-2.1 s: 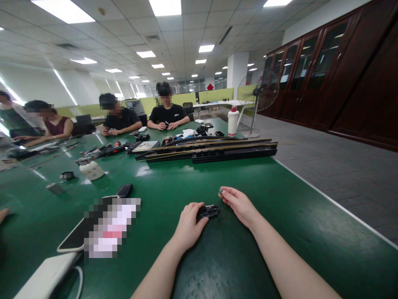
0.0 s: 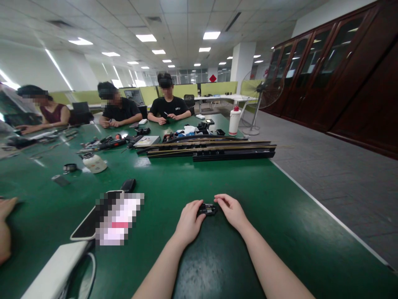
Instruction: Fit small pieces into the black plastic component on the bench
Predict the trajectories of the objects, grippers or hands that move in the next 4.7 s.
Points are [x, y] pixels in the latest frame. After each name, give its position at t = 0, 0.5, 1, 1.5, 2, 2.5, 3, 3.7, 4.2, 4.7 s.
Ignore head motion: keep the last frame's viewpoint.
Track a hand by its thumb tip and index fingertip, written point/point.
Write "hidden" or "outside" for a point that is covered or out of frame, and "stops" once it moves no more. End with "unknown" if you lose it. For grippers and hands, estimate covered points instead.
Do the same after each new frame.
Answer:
small gray metal piece: [215, 200] [209, 209] [210, 211] [209, 211] [213, 204] [221, 196] [228, 192] [227, 193] [219, 195] [208, 211]
right hand: [218, 199]/[214, 198] [212, 210]/[208, 206] [211, 215]/[207, 208] [211, 216]/[207, 210] [213, 207]/[212, 201] [222, 197]/[222, 193] [232, 192]/[230, 188] [230, 193]/[228, 189] [220, 199]/[219, 193] [210, 216]/[205, 210]

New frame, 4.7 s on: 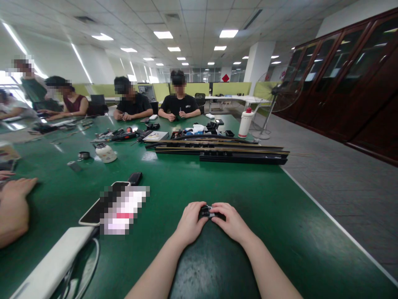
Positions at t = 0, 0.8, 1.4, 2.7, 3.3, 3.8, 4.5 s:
right hand: [213, 219]/[208, 212] [216, 215]/[212, 202] [216, 212]/[212, 204] [216, 211]/[212, 205] [217, 211]/[212, 205] [216, 214]/[212, 206] [215, 218]/[211, 205]

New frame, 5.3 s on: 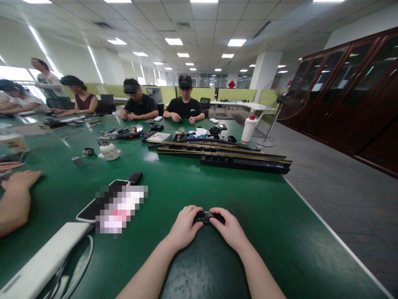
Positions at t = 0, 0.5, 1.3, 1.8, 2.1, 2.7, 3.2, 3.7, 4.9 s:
small gray metal piece: [210, 215] [217, 208] [231, 202] [232, 202] [231, 202] [220, 206] [208, 219] stops
right hand: [212, 219]/[210, 212] [217, 211]/[218, 205] [233, 204]/[232, 199] [234, 203]/[234, 200] [234, 203]/[233, 199] [220, 210]/[220, 204] [209, 222]/[205, 216] [209, 223]/[206, 217] [212, 222]/[209, 210]

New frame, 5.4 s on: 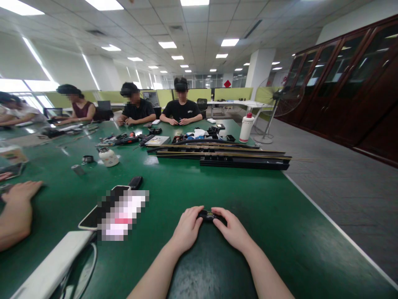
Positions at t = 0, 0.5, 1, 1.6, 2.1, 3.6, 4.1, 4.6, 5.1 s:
small gray metal piece: [210, 216] [209, 215] [210, 217] [211, 221] [211, 222] [213, 214] [218, 209] [221, 206] [222, 206]
left hand: [200, 218]/[204, 208] [199, 219]/[204, 208] [199, 221]/[204, 207] [205, 224]/[205, 208] stops
right hand: [215, 220]/[211, 210] [215, 222]/[211, 210] [214, 224]/[210, 212] [213, 226]/[209, 219] [213, 227]/[209, 220] [215, 219]/[213, 212] [218, 214]/[218, 208] [222, 209]/[222, 205] [225, 206]/[224, 202]

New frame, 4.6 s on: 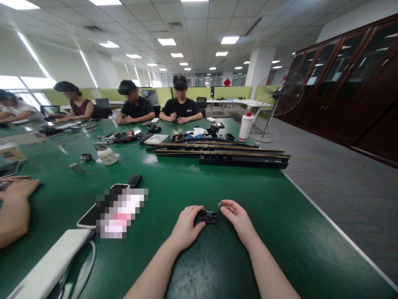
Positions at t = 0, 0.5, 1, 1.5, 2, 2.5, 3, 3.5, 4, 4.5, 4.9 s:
small gray metal piece: [220, 204] [221, 204] [222, 204] [222, 204] [222, 204] [215, 210] [210, 219] [210, 219] [209, 216] stops
right hand: [221, 207]/[221, 203] [224, 205]/[223, 200] [225, 203]/[224, 199] [226, 203]/[224, 199] [223, 205]/[224, 199] [216, 213]/[215, 207] [211, 223]/[208, 216] [212, 225]/[207, 215] [213, 222]/[210, 209] [213, 219]/[210, 209] [213, 217]/[210, 210]

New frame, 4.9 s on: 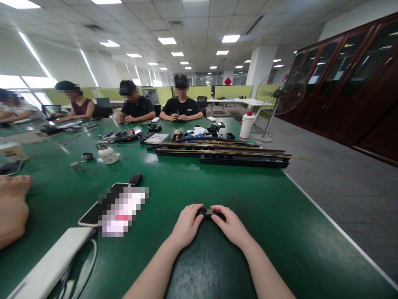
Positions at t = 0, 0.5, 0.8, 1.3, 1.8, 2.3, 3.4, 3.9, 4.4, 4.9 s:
small gray metal piece: [210, 212] [210, 211] [210, 211] [209, 211] [210, 215] [210, 219] [212, 213] [217, 207] [223, 202] [228, 198]
left hand: [201, 215]/[204, 206] [200, 214]/[204, 206] [200, 214]/[204, 206] [200, 215]/[203, 206] [198, 219]/[203, 205] [204, 226]/[205, 207] [204, 221]/[205, 209] stops
right hand: [213, 216]/[210, 209] [213, 216]/[210, 209] [213, 216]/[210, 209] [213, 217]/[210, 209] [214, 221]/[210, 209] [212, 224]/[209, 218] [214, 218]/[212, 211] [217, 211]/[217, 205] [225, 204]/[224, 198] [230, 202]/[228, 196]

